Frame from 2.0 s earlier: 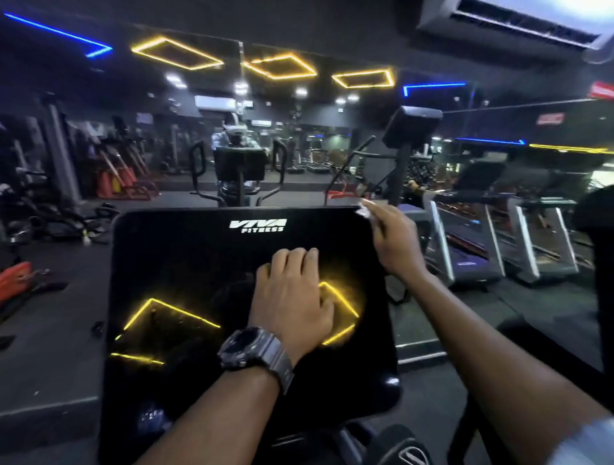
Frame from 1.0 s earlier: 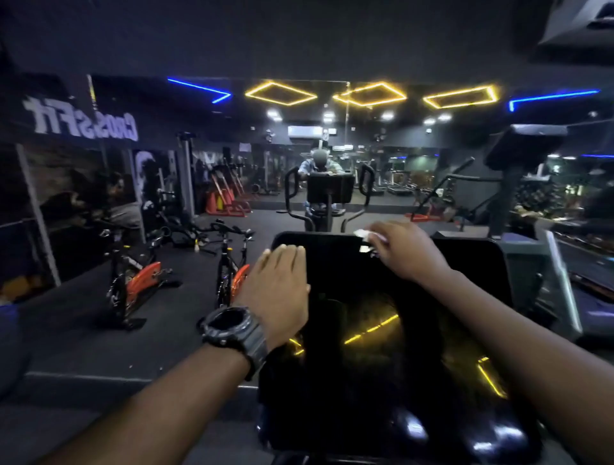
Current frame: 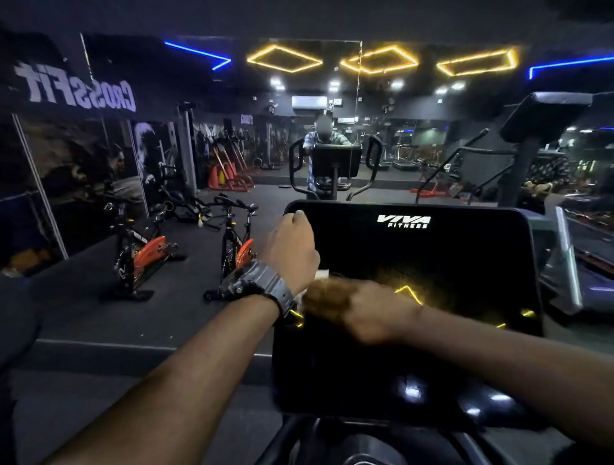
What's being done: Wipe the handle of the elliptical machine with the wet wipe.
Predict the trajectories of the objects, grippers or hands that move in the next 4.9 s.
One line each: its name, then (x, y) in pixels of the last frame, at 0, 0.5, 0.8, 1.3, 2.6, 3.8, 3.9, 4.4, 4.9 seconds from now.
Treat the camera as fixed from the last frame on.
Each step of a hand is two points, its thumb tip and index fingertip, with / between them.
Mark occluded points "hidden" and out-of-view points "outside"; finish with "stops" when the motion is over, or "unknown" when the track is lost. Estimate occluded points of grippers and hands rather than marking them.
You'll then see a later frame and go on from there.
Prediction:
white wet wipe: (318, 279) (323, 298) (334, 377) (344, 261) (401, 255) (430, 321) (430, 396) (507, 299) (523, 386)
left hand: (298, 244)/(302, 228) (319, 246)/(344, 212) (318, 253)/(344, 223) (316, 251)/(343, 220) (347, 282)/(379, 236) (385, 297)/(399, 251) (400, 297)/(409, 253) (428, 322)/(424, 268) (420, 326)/(422, 272)
right hand: (331, 310)/(309, 299) (349, 311)/(332, 304) (362, 387)/(358, 388) (365, 269)/(357, 260) (412, 264)/(401, 257) (443, 343)/(425, 339) (449, 396)/(435, 397) (513, 312)/(496, 293) (530, 404)/(519, 392)

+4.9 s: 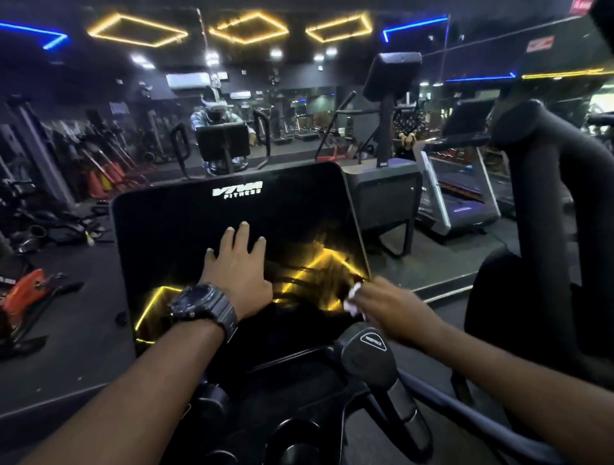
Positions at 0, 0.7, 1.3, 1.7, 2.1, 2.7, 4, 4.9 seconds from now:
white wet wipe: (353, 300) (58, 186) outside outside outside outside outside outside
left hand: (264, 279)/(262, 233) (37, 205)/(16, 141) unknown
right hand: (359, 312)/(351, 305) (57, 190)/(34, 165) outside unknown

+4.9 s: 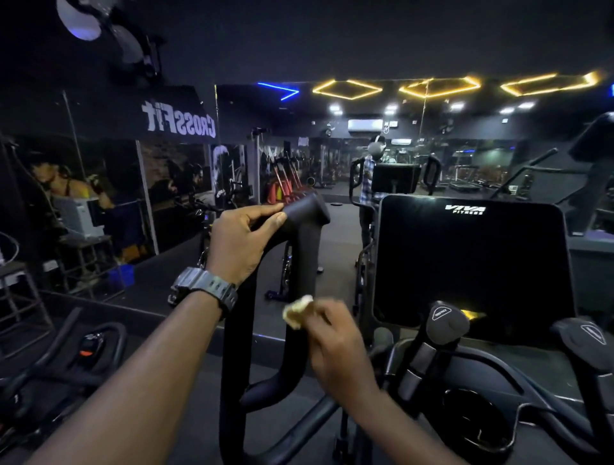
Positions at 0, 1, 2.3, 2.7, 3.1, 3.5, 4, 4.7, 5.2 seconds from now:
white wet wipe: (297, 311) (315, 281) (307, 295) (313, 308) (305, 323) (283, 318) (283, 278) (248, 390) (242, 397)
left hand: (280, 214)/(279, 202) (283, 213)/(281, 202) (303, 296)/(295, 278) (297, 316)/(291, 296) (283, 325)/(286, 312) (278, 336)/(280, 322) (274, 380)/(282, 362) (240, 414)/(240, 405) (230, 417)/(235, 410)
right hand: (304, 320)/(293, 305) (311, 280)/(301, 272) (311, 282)/(293, 280) (313, 308)/(301, 283) (307, 330)/(304, 315) (293, 302)/(298, 302) (293, 274)/(300, 268) (264, 390)/(266, 373) (262, 405)/(255, 411)

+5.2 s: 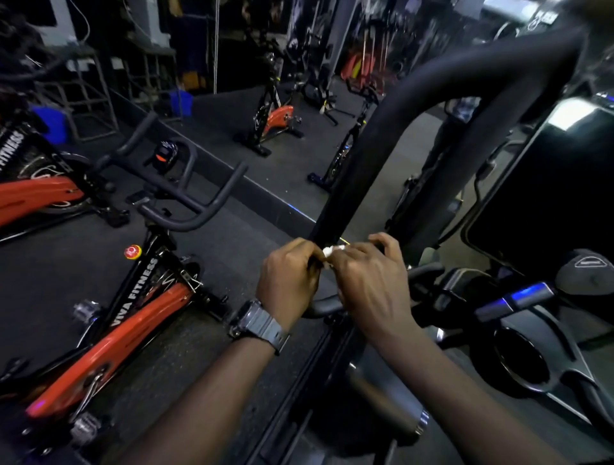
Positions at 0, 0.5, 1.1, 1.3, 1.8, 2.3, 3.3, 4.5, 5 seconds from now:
white wet wipe: (332, 253) (330, 249) (374, 275) (382, 268) (390, 266) (525, 135) (471, 50) (381, 122) (429, 80)
left hand: (315, 264)/(323, 261) (316, 263)/(322, 258) (334, 257)/(345, 242) (337, 259)/(347, 248) (337, 258)/(352, 247) (487, 122)/(493, 99) (367, 128)/(371, 120) (359, 137)/(397, 97) (354, 137)/(385, 105)
right hand: (349, 267)/(343, 270) (343, 268)/(341, 265) (387, 285)/(385, 265) (379, 273)/(387, 261) (387, 248)/(391, 237) (529, 121)/(531, 118) (494, 61)/(492, 54) (399, 136)/(397, 132) (445, 90)/(448, 77)

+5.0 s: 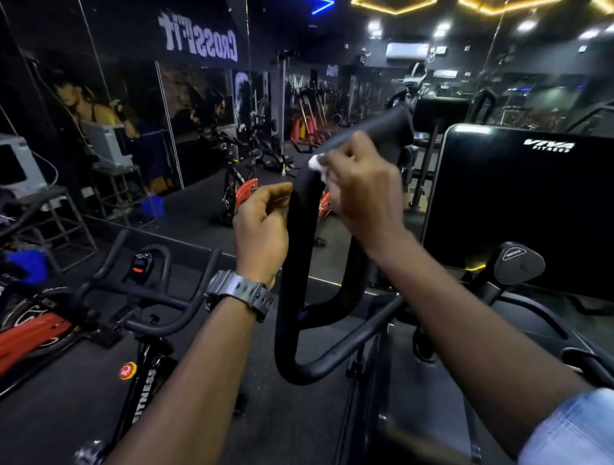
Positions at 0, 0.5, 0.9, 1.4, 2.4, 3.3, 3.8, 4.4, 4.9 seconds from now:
white wet wipe: (317, 164) (292, 190) (293, 188) (285, 258) (327, 191) (300, 336) (300, 379) (306, 361) (367, 325)
left hand: (278, 218)/(294, 188) (272, 229)/(288, 208) (269, 237)/(283, 219) (269, 271)/(284, 260) (283, 265)/(291, 249) (274, 329)/(280, 312) (285, 356)/(284, 338) (304, 378)/(300, 368) (309, 382)/(305, 375)
right hand: (331, 167)/(329, 158) (307, 197)/(300, 176) (315, 193)/(309, 182) (302, 266)/(297, 261) (342, 208)/(337, 191) (283, 363)/(290, 364) (312, 388)/(303, 380) (320, 391)/(301, 367) (372, 332)/(363, 321)

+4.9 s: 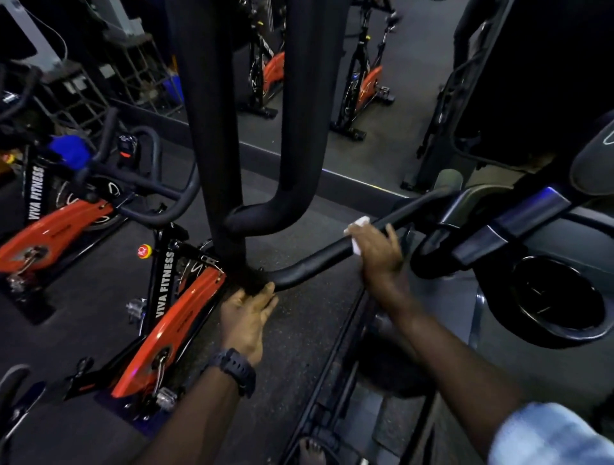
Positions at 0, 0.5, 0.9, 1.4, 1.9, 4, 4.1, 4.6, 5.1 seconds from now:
white wet wipe: (359, 233) (341, 231) (332, 236) (415, 193) (354, 222) (373, 222) (324, 243) (276, 263) (284, 271)
left hand: (271, 290)/(270, 282) (320, 272)/(332, 271) (323, 280)/(328, 260) (335, 272)/(334, 241) (310, 283)/(318, 259) (336, 263)/(349, 232) (336, 264)/(346, 234) (282, 296)/(278, 295) (262, 293)/(265, 280)
right hand: (363, 242)/(354, 228) (345, 261)/(330, 243) (346, 261)/(330, 241) (393, 236)/(403, 220) (355, 248)/(347, 232) (405, 230)/(364, 227) (370, 250)/(325, 251) (283, 294)/(282, 284) (273, 294)/(272, 276)

